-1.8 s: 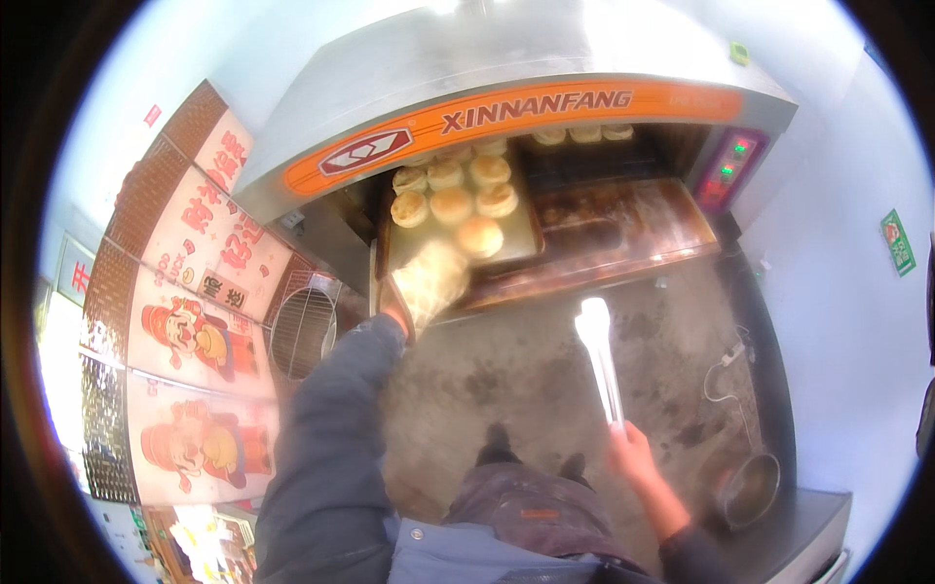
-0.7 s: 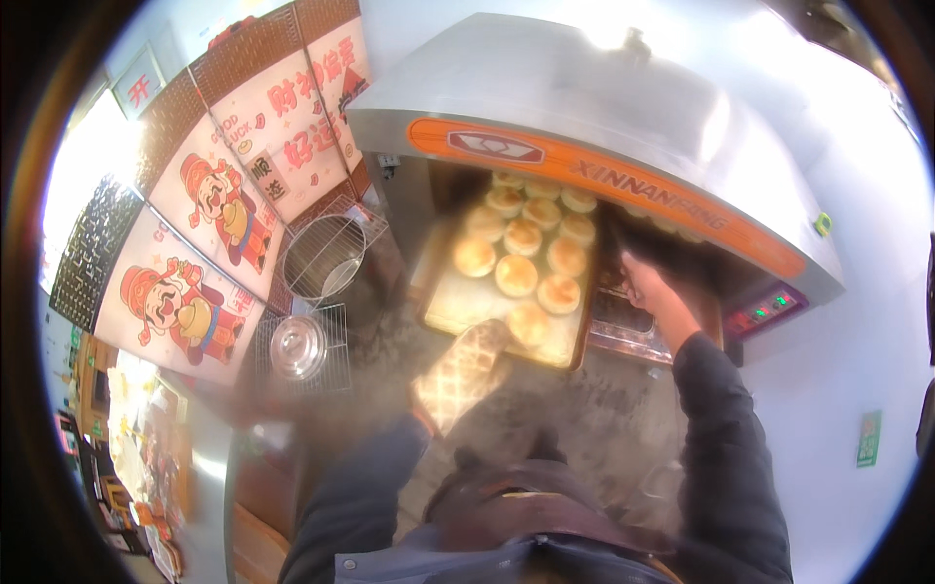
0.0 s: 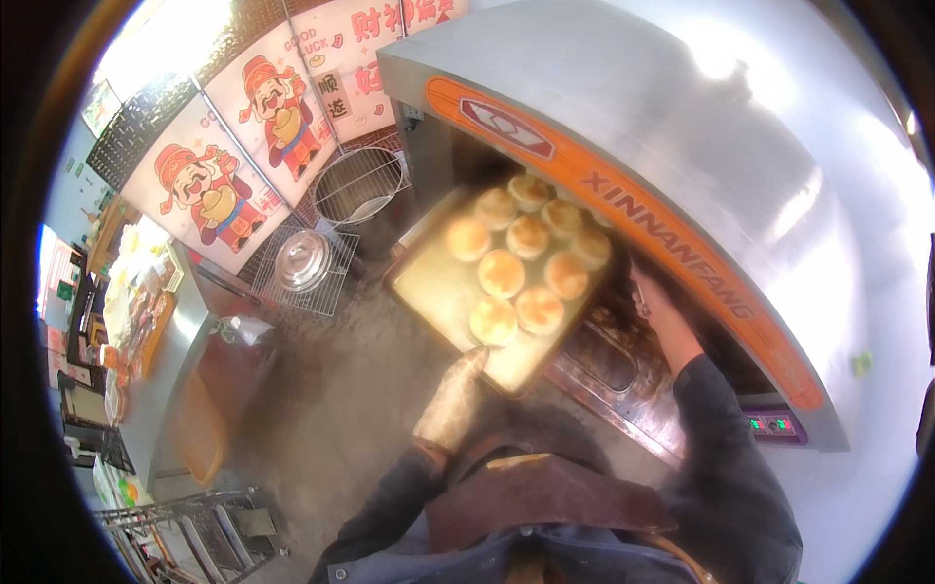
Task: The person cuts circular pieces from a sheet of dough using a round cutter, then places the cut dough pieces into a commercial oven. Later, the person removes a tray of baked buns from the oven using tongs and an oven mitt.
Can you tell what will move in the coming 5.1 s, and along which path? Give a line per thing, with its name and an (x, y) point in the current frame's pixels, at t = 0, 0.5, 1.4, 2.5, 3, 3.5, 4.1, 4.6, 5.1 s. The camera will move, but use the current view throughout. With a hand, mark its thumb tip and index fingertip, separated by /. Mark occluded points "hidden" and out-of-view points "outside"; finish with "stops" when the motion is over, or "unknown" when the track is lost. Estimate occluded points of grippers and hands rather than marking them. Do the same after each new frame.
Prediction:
metal baking tray: (504, 274) (492, 286) (482, 294) (479, 295) (474, 291) (469, 302) (472, 307) (485, 298) (489, 300)
metal tongs: (636, 280) (645, 275) (599, 262) (584, 232) (577, 218) (614, 297) (596, 352) (601, 316) (613, 329)
round golden bun: hidden (525, 186) (521, 185) (519, 185) (523, 180) (496, 191) (503, 196) (522, 187) (526, 189)
round golden bun: hidden (557, 211) (552, 210) (548, 206) (553, 202) (532, 222) (537, 225) (556, 213) (558, 215)
round golden bun: hidden (603, 239) hidden (595, 259) (588, 257) (581, 261) (587, 268) (603, 254) (606, 258)
round golden bun: (529, 191) (509, 211) (506, 215) (503, 216) (497, 218) (483, 222) (486, 225) (501, 214) (501, 216)
round golden bun: (561, 218) (542, 241) (537, 246) (534, 247) (529, 248) (517, 255) (521, 255) (533, 244) (534, 245)
round golden bun: (590, 247) (574, 272) (566, 280) (563, 283) (558, 282) (548, 291) (552, 288) (566, 266) (572, 276)
round golden bun: (495, 209) (475, 229) (466, 233) (465, 235) (458, 236) (447, 242) (452, 245) (463, 236) (466, 238)
round golden bun: (527, 237) (506, 257) (497, 264) (497, 268) (490, 268) (480, 273) (484, 278) (497, 268) (500, 270)
round golden bun: (565, 276) (546, 298) (535, 308) (532, 311) (528, 312) (519, 317) (524, 321) (533, 313) (537, 315)
round golden bun: (467, 238) (445, 258) (436, 263) (433, 264) (429, 266) (419, 272) (423, 276) (436, 267) (437, 269)
round golden bun: (501, 273) (479, 295) (467, 302) (463, 306) (461, 306) (452, 312) (455, 316) (464, 309) (468, 311)
round golden bun: (539, 310) (516, 333) (500, 341) (498, 347) (497, 349) (489, 353) (496, 356) (501, 348) (504, 349)
round golden bun: (492, 321) (468, 342) (454, 349) (450, 355) (447, 356) (441, 360) (447, 363) (453, 357) (455, 359)
left hand: (483, 353)/(503, 348) (454, 379)/(470, 373) (441, 387)/(450, 382) (435, 391)/(446, 387) (438, 394)/(447, 390) (433, 394)/(458, 392) (437, 395)/(463, 394) (440, 394)/(450, 389) (445, 392)/(461, 387)
right hand: (633, 266)/(632, 279) (655, 316)/(665, 286) (615, 266)/(613, 286) (594, 232)/(588, 248) (594, 247)/(602, 228) (627, 313)/(641, 287) (608, 363)/(597, 376) (619, 337)/(606, 350) (636, 375)/(647, 342)

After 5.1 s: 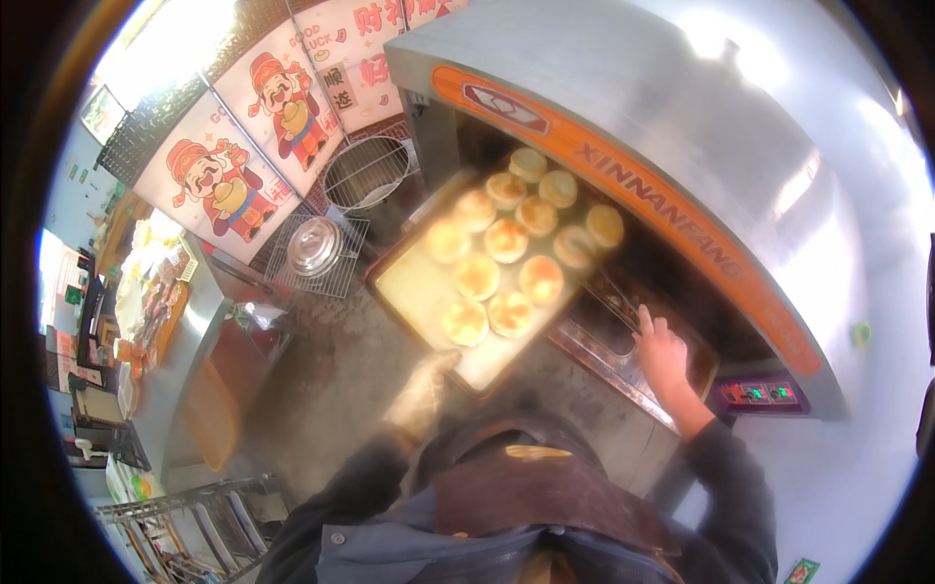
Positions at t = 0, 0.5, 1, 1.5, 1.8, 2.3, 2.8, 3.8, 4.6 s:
metal baking tray: (495, 267) (485, 269) (485, 270) (492, 268) (491, 267) (487, 268) (468, 274) (498, 272) (474, 281)
metal tongs: (614, 296) (580, 273) (567, 256) (561, 243) (547, 219) (575, 240) (602, 325) (555, 285) (519, 274)
round golden bun: (527, 165) (512, 168) (516, 166) (524, 164) (523, 163) (513, 161) (490, 168) (530, 168) (492, 178)
round golden bun: (558, 188) (544, 192) (546, 189) (554, 188) (555, 187) (546, 185) (521, 190) (561, 191) (525, 199)
round golden bun: (603, 226) (593, 228) (593, 225) (600, 224) (601, 223) (592, 221) (568, 227) (606, 228) (575, 236)
round golden bun: (505, 190) (492, 193) (493, 185) (501, 184) (499, 185) (496, 187) (473, 193) (506, 191) (475, 200)
round golden bun: (536, 216) (523, 215) (520, 209) (527, 211) (527, 207) (527, 209) (505, 219) (536, 220) (505, 230)
round golden bun: (574, 247) (570, 247) (570, 243) (579, 242) (572, 247) (567, 246) (548, 249) (582, 249) (553, 257)
round golden bun: (473, 210) (463, 214) (464, 213) (472, 212) (471, 211) (467, 213) (449, 217) (473, 215) (446, 225)
round golden bun: (505, 239) (496, 243) (496, 244) (504, 241) (504, 241) (499, 240) (482, 245) (500, 242) (503, 247)
round golden bun: (541, 280) (531, 283) (532, 283) (540, 281) (540, 282) (535, 281) (518, 283) (537, 268) (530, 287)
round golden bun: (447, 239) (438, 243) (438, 243) (446, 242) (446, 242) (440, 242) (426, 247) (448, 248) (427, 256)
left hand: (455, 353)/(470, 350) (449, 356)/(469, 357) (453, 360)/(465, 358) (456, 357)/(468, 359) (455, 356)/(467, 357) (452, 357)/(469, 360) (446, 358)/(476, 364) (459, 362)/(464, 361) (454, 365)/(479, 370)
right hand: (637, 341)/(647, 309) (600, 283)/(594, 303) (597, 277)/(594, 293) (583, 258)/(580, 272) (570, 233)/(568, 246) (595, 262)/(601, 235) (636, 354)/(636, 362) (581, 316)/(586, 294) (559, 305)/(555, 319)

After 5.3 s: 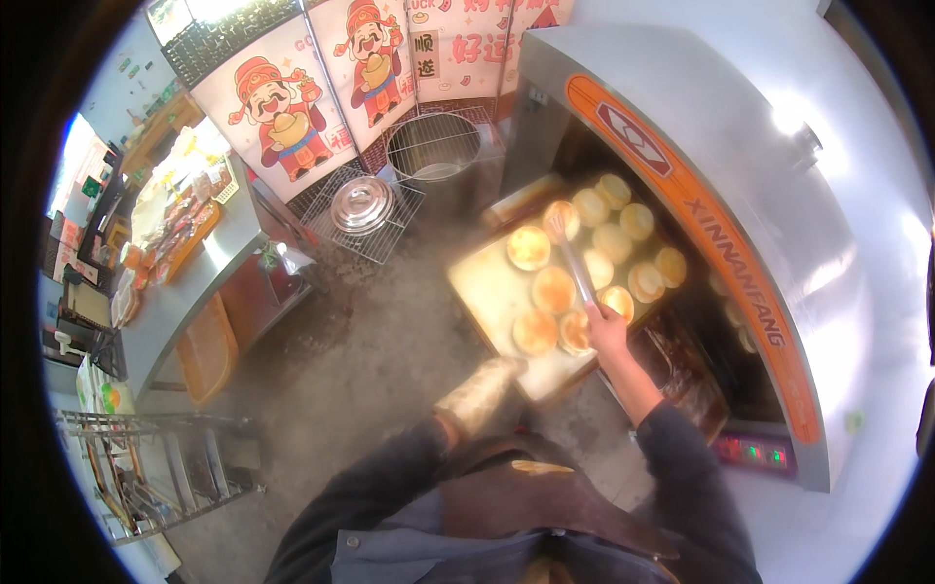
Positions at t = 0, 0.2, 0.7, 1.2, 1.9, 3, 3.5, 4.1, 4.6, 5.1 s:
metal tongs: (577, 270) (595, 272) (633, 384) (617, 380) (581, 320) (553, 337) (531, 291) (574, 336) (574, 379) (538, 333)
round golden bun: (561, 220) (562, 225) (555, 232) (564, 233) (572, 234) (555, 228) (555, 227) (556, 229) (566, 232) (571, 239)
round golden bun: (577, 331) (577, 332) (573, 334) (575, 327) (567, 305) (579, 329) (576, 331) (578, 330) (584, 330) (587, 334)
round golden bun: (535, 333) (534, 331) (531, 331) (533, 329) (531, 329) (527, 329) (533, 330) (529, 332) (519, 321) (478, 282)
right hand: (587, 302)/(588, 303) (608, 311)/(622, 291) (658, 416)/(652, 424) (645, 408)/(630, 420) (607, 345)/(596, 356) (575, 388)/(566, 397) (535, 320)/(521, 327) (585, 395)/(608, 378) (604, 411)/(589, 422) (573, 351)/(560, 365)

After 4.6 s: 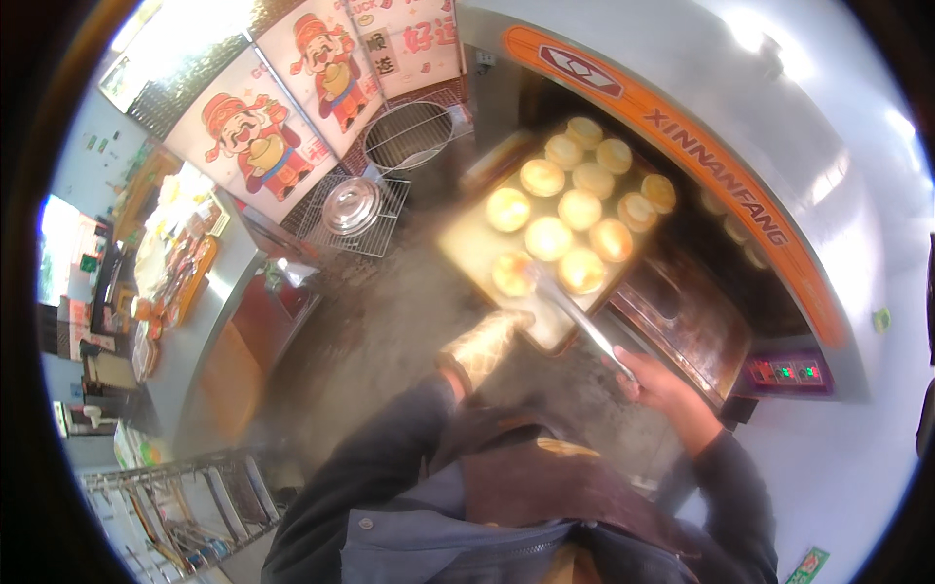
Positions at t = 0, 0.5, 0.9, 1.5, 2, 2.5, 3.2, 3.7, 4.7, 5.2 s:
metal baking tray: (557, 231) (559, 233) (550, 232) (549, 230) (556, 229) (557, 219) (560, 193) (562, 193) (557, 206) (562, 200)
metal tongs: (581, 321) (536, 282) (515, 270) (545, 293) (527, 296) (568, 295) (658, 245) (660, 229) (533, 309) (636, 318)
round golden bun: (584, 133) (589, 138) (576, 135) (572, 130) (579, 137) (580, 130) hidden hidden (584, 118) (583, 112)
round golden bun: (614, 156) (618, 162) (605, 159) (601, 152) (610, 159) (609, 151) hidden hidden (611, 138) (610, 133)
round golden bun: (657, 193) (663, 199) (649, 195) (645, 189) (652, 195) (651, 186) hidden hidden (526, 254) (523, 252)
round golden bun: (564, 152) (568, 156) (556, 154) (556, 150) (562, 153) (564, 147) (578, 113) (583, 114) (567, 135) (568, 132)
round golden bun: (592, 181) (596, 186) (586, 184) (585, 177) (591, 181) (592, 174) (605, 132) (610, 134) (594, 163) (594, 158)
round golden bun: (636, 212) (641, 216) (631, 214) (628, 208) (634, 212) (633, 204) (641, 157) (641, 155) (625, 187) (624, 180)
round golden bun: (542, 178) (546, 181) (537, 179) (539, 175) (543, 177) (547, 169) (564, 130) (569, 130) (550, 158) (550, 156)
round golden bun: (579, 209) (582, 212) (575, 212) (576, 206) (579, 207) (582, 203) (590, 155) (594, 157) (582, 193) (582, 188)
round golden bun: (611, 241) (615, 244) (607, 241) (606, 238) (612, 239) (612, 232) (626, 180) (625, 178) (611, 221) (611, 215)
round golden bun: (508, 209) (511, 212) (505, 211) (517, 204) (519, 203) (523, 192) (547, 155) (550, 153) (525, 180) (527, 180)
round golden bun: (548, 238) (551, 241) (545, 240) (550, 237) (550, 236) (553, 232) (579, 186) (583, 187) (557, 221) (558, 218)
round golden bun: (581, 270) (583, 272) (579, 272) (580, 269) (584, 268) (586, 264) (608, 210) (610, 212) (585, 252) (584, 246)
round golden bun: (514, 273) (467, 244) (461, 239) (502, 250) (493, 231) (503, 225) (524, 179) (525, 176) (505, 212) (506, 212)
left hand: (529, 316)/(537, 315) (530, 318)/(538, 316) (526, 318)/(538, 315) (522, 322)/(537, 327) (489, 311)/(505, 313) (491, 274)/(502, 286) (486, 249)/(494, 270) (487, 253)/(490, 272) (489, 262)/(495, 271) (490, 263)/(497, 275)
right hand: (618, 348)/(606, 364) (575, 294)/(566, 311) (552, 288)/(544, 304) (578, 351)/(587, 324) (539, 349)/(559, 328) (565, 357)/(577, 350) (671, 257)/(653, 267) (672, 250)/(655, 258) (548, 362)/(528, 370) (652, 352)/(624, 363)

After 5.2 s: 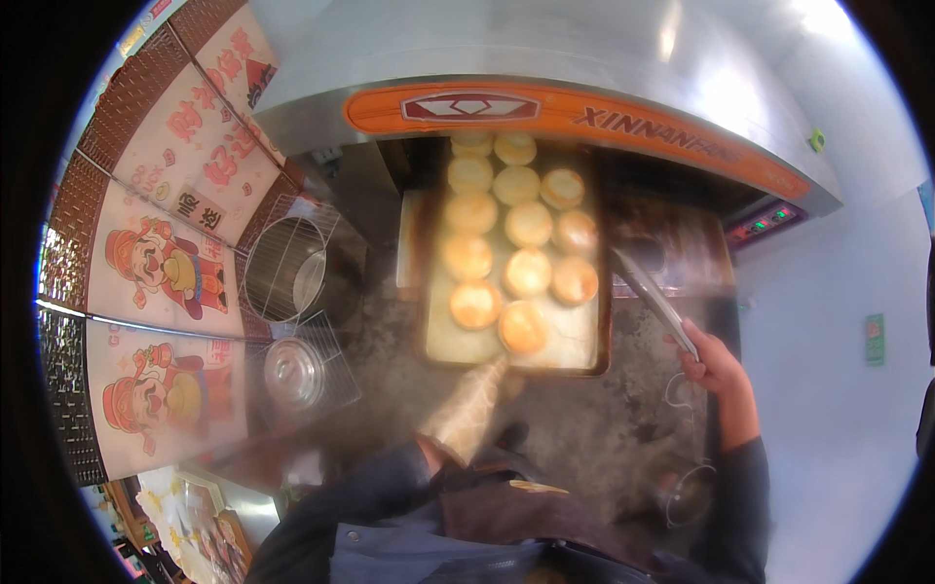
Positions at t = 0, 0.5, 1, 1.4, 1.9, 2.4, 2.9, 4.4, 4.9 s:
metal tongs: (653, 302) (599, 254) (577, 208) (576, 197) (601, 269) (616, 378) (582, 338) (559, 210) (565, 193)
round golden bun: (516, 185) (512, 179) (512, 181) (514, 181) (518, 185) (521, 191) (521, 190) (535, 171) (549, 169)
round golden bun: (562, 188) (557, 178) (551, 159) (551, 153) (565, 197) (573, 321) (566, 278) stops
round golden bun: (574, 232) (571, 219) (568, 179) (572, 175) (598, 244) (610, 358) (582, 315) (573, 327) (577, 322)
round golden bun: (573, 280) (571, 275) (565, 276) (569, 276) (574, 278) (576, 279) (570, 240) (565, 230) (563, 225)
left hand: (511, 367)/(514, 364) (507, 364)/(511, 363) (505, 366)/(507, 363) (507, 357)/(515, 359) (506, 361)/(513, 358) (510, 355)/(516, 349) (509, 353)/(517, 351) stops
right hand: (688, 322)/(669, 344) (631, 290)/(605, 306) (591, 227)/(572, 242) (590, 214)/(575, 230) (632, 312)/(612, 331) (650, 412)/(634, 430) (600, 378)/(581, 392) (579, 234)/(605, 241) (568, 206)/(591, 213)

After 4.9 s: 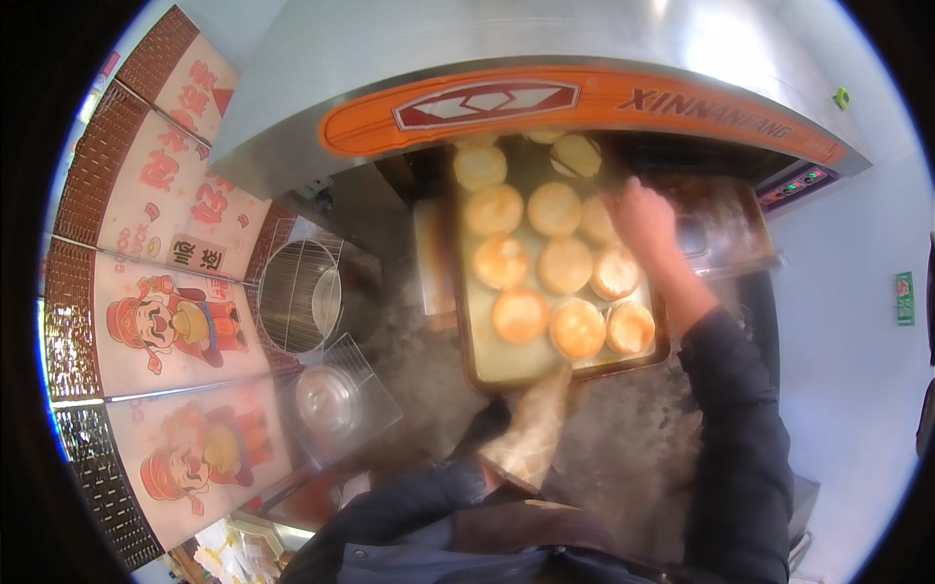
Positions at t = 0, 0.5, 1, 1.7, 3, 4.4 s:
metal baking tray: (557, 251) (553, 230) (543, 195) (547, 162) (580, 128) hidden
metal tongs: (596, 182) (610, 217) (580, 172) (591, 151) (626, 209) (750, 302)
round golden bun: (577, 328) (564, 290) (557, 240) (550, 188) (585, 119) hidden
round golden bun: (614, 273) (605, 243) (591, 198) (586, 153) (618, 107) hidden
round golden bun: (492, 210) (488, 188) (489, 187) hidden hidden hidden
round golden bun: (555, 209) (546, 185) (535, 134) hidden hidden hidden
round golden bun: (630, 328) (618, 295) (607, 243) (596, 190) (613, 133) hidden
round golden bun: (501, 263) (492, 231) (493, 194) (495, 142) hidden hidden
round golden bun: (565, 264) (553, 235) (545, 189) (547, 125) hidden hidden
round golden bun: (600, 220) (594, 196) (584, 155) hidden hidden hidden
round golden bun: (520, 315) (509, 277) (504, 226) (503, 175) (550, 130) hidden
left hand: (557, 368)/(561, 364) (560, 328)/(561, 328) (570, 301)/(562, 281) (568, 236)/(559, 229) (575, 172)/(557, 147) (676, 147)/(654, 134)
right hand: (602, 197)/(628, 201) (634, 252)/(660, 252) (608, 203)/(630, 203) (607, 177)/(626, 182) (634, 243)/(641, 257) (732, 340)/(738, 338)

